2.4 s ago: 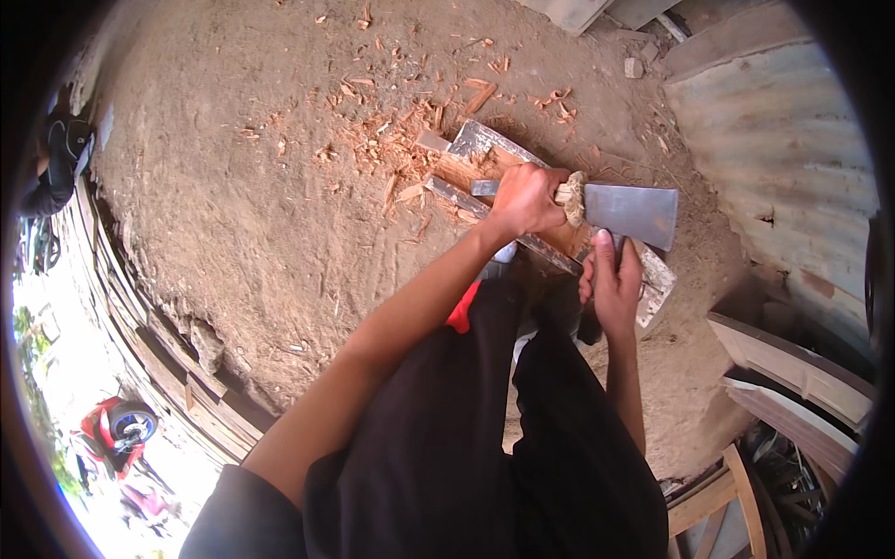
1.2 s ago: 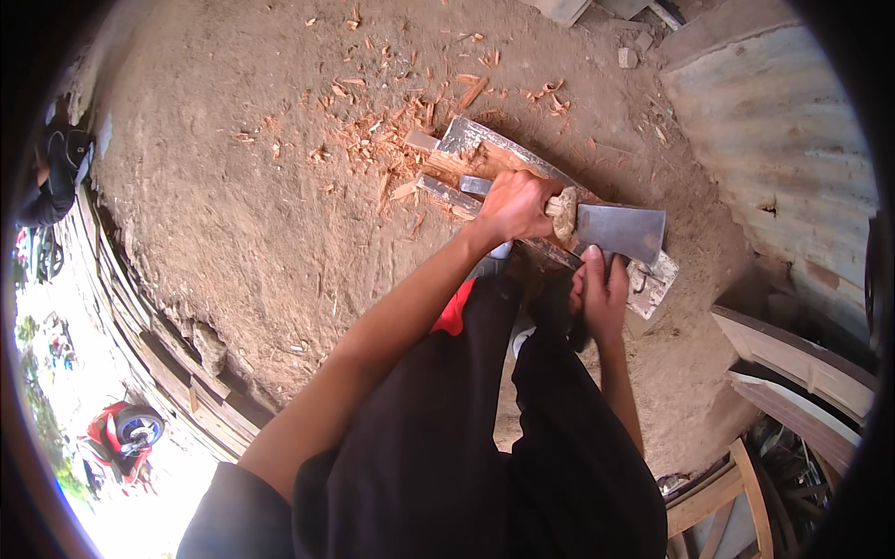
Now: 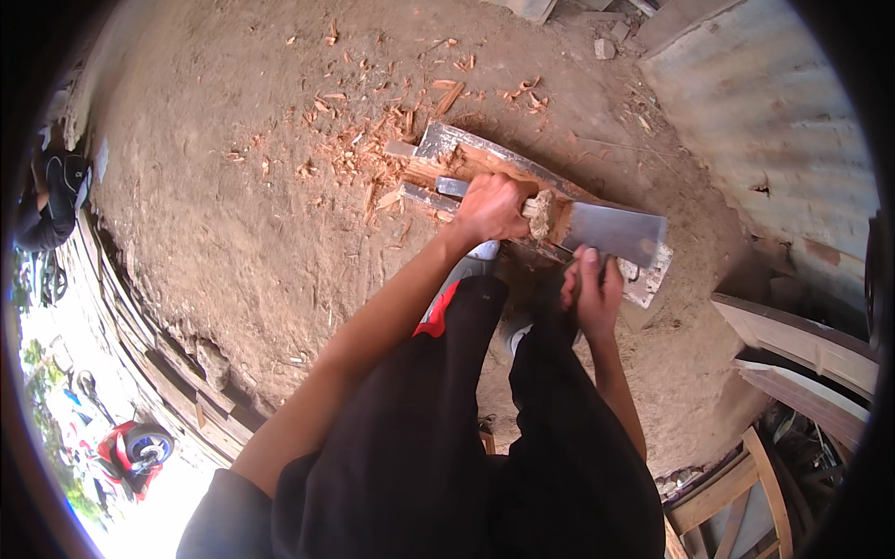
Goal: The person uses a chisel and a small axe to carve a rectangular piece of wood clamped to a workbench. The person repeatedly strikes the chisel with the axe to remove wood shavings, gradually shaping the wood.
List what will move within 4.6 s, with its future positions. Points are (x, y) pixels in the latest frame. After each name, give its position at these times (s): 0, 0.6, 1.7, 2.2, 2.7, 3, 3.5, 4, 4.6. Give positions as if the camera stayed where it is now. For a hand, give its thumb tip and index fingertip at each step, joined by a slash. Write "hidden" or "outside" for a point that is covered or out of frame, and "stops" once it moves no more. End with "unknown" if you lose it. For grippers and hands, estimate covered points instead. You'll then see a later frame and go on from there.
chisel with frayed wooden handle: (503, 203) (505, 198) (504, 192) (502, 193) (496, 192) (500, 193) (490, 198) stops
small axe with dark handle: (603, 257) (624, 270) (606, 268) (603, 242) (581, 238) (608, 251) (598, 239) (630, 265) (637, 265)
left hand: (520, 214)/(528, 196) (523, 210)/(523, 194) (535, 206)/(528, 184) (532, 207)/(525, 186) (533, 206)/(524, 187) (529, 208)/(525, 185) (516, 209)/(517, 190) (508, 213)/(512, 195) (501, 212)/(508, 195)
right hand: (594, 247)/(579, 260) (603, 255)/(586, 259) (581, 256)/(573, 267) (584, 235)/(574, 244) (574, 240)/(569, 251) (572, 238)/(565, 248) (586, 234)/(574, 252) (606, 252)/(595, 263) (610, 249)/(592, 251)

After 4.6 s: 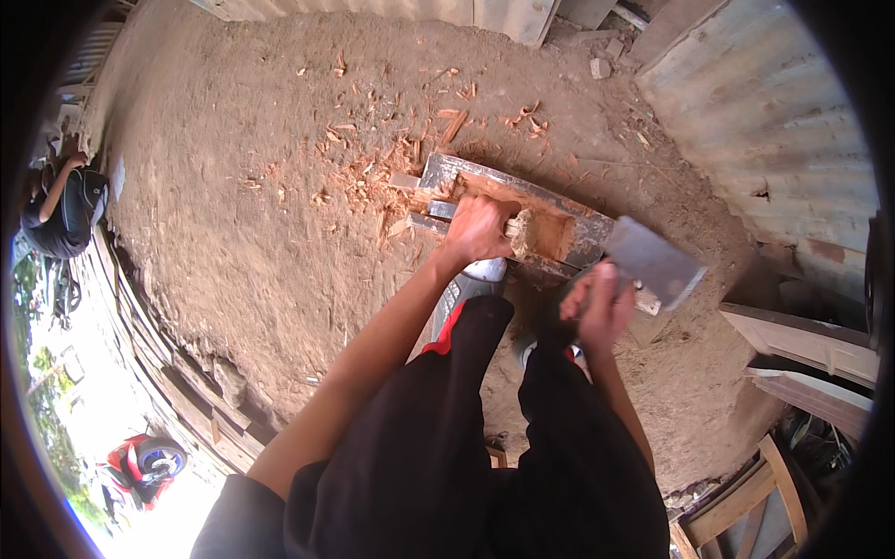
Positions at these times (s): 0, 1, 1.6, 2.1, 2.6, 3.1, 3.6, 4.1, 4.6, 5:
chisel with frayed wooden handle: (488, 224) (373, 219) (449, 211) (454, 199) (330, 191) (516, 210) (372, 232) (419, 220) (474, 208) (531, 230)
small axe with dark handle: (633, 279) (596, 258) (688, 344) (675, 344) (672, 357) (703, 348) (642, 353) (696, 420) (682, 315) (662, 271)
left hand: (504, 236)/(510, 219) (387, 210)/(381, 199) (458, 189)/(453, 205) (470, 176)/(457, 197) (356, 169)/(347, 188) (535, 206)/(528, 209) (411, 232)/(399, 221) (307, 245)/(299, 244) (493, 224)/(492, 198) (544, 236)/(552, 235)
right hand: (606, 265)/(590, 269) (573, 267)/(568, 269) (683, 338)/(664, 337) (675, 343)/(651, 343) (667, 361)/(649, 363) (689, 358)/(678, 363) (628, 372)/(641, 361) (671, 439)/(678, 438) (667, 329)/(661, 331) (647, 286)/(640, 292)

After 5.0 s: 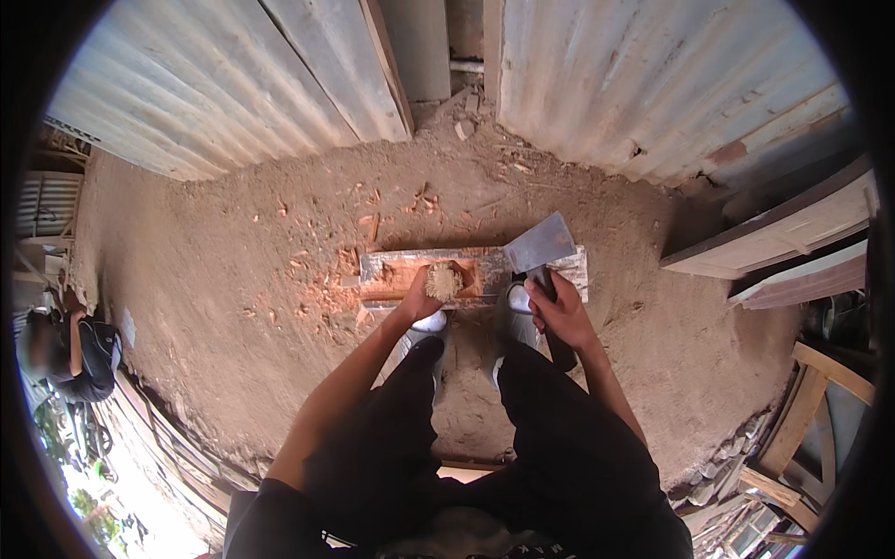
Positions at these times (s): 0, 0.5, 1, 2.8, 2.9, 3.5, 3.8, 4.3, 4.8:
chisel with frayed wooden handle: (443, 282) (497, 309) (440, 265) (497, 274) (496, 274) (498, 269) (500, 273) (505, 272) (515, 273)
small axe with dark handle: (541, 267) (559, 284) (552, 296) (574, 322) (575, 320) (586, 307) (596, 301) (559, 301) (575, 304)
left hand: (454, 282)/(462, 279) (518, 327)/(516, 312) (456, 250)/(459, 239) (526, 274)/(514, 264) (524, 275)/(513, 264) (522, 268)/(512, 266) (528, 277)/(522, 266) (529, 280)/(525, 266) (524, 284)/(527, 269)
right hand: (530, 285)/(533, 291) (545, 305)/(544, 300) (540, 317)/(542, 314) (550, 338)/(559, 323) (549, 337)/(558, 322) (543, 310)/(549, 319) stops

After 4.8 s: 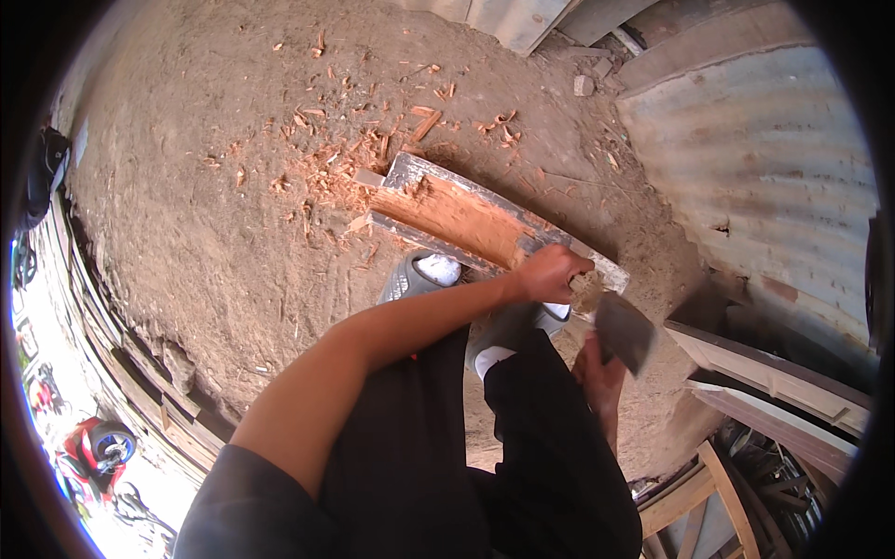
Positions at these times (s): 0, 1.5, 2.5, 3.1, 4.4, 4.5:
chisel with frayed wooden handle: (562, 271) (523, 243) (552, 271) (551, 269) (492, 225) (490, 224)
small axe with dark handle: (617, 344) (637, 349) (630, 367) (610, 352) stops
left hand: (565, 287)/(577, 274) (543, 261)/(547, 243) (564, 296)/(572, 279) (564, 291)/(574, 269) (512, 227)/(512, 226) (512, 229)/(511, 223)
right hand: (591, 331)/(587, 343) (597, 338)/(594, 344) (585, 351)/(593, 343) (581, 343)/(581, 354) (587, 354)/(585, 360) (584, 352)/(582, 354)

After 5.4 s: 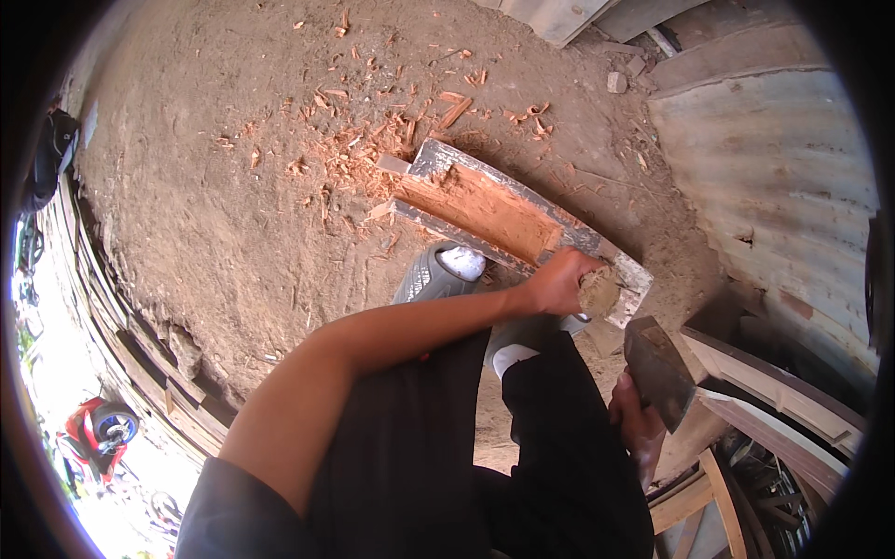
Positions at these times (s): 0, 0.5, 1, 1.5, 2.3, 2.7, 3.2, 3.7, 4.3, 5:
chisel with frayed wooden handle: (578, 281) (571, 292) (567, 286) (573, 292) (586, 264) stops
small axe with dark handle: (653, 379) (654, 371) (633, 357) (659, 378) (651, 369) (653, 357) (651, 356) (659, 358) (644, 343) (645, 341)
left hand: (601, 305)/(598, 287) (597, 315)/(593, 298) (593, 313)/(591, 296) (587, 315)/(594, 301) (610, 286)/(606, 269) (607, 287)/(607, 269) (603, 289)/(609, 270) (593, 280)/(602, 264) stops
right hand: (621, 373)/(623, 373) (624, 369)/(623, 368) (608, 360)/(608, 368) (623, 369)/(621, 379) (623, 363)/(624, 359) (634, 340)/(625, 371) (611, 338)/(601, 352) (624, 342)/(618, 351) (623, 337)/(623, 351) (622, 332)/(621, 337)

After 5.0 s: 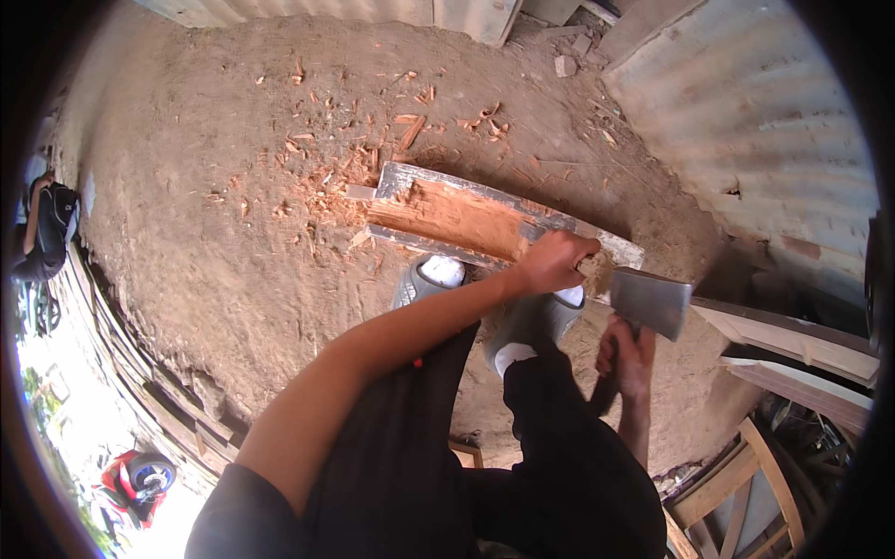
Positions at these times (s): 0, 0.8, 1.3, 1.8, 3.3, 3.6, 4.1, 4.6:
small axe with dark handle: (640, 319) (638, 323) (676, 338) (622, 317) (662, 338) (656, 325) (631, 322) (636, 316)
right hand: (614, 314)/(615, 319) (617, 315)/(618, 326) (659, 319)/(647, 332) (611, 307)/(606, 316) (641, 316)/(632, 320) (628, 309)/(622, 315) (610, 315)/(607, 319) (616, 307)/(615, 311)

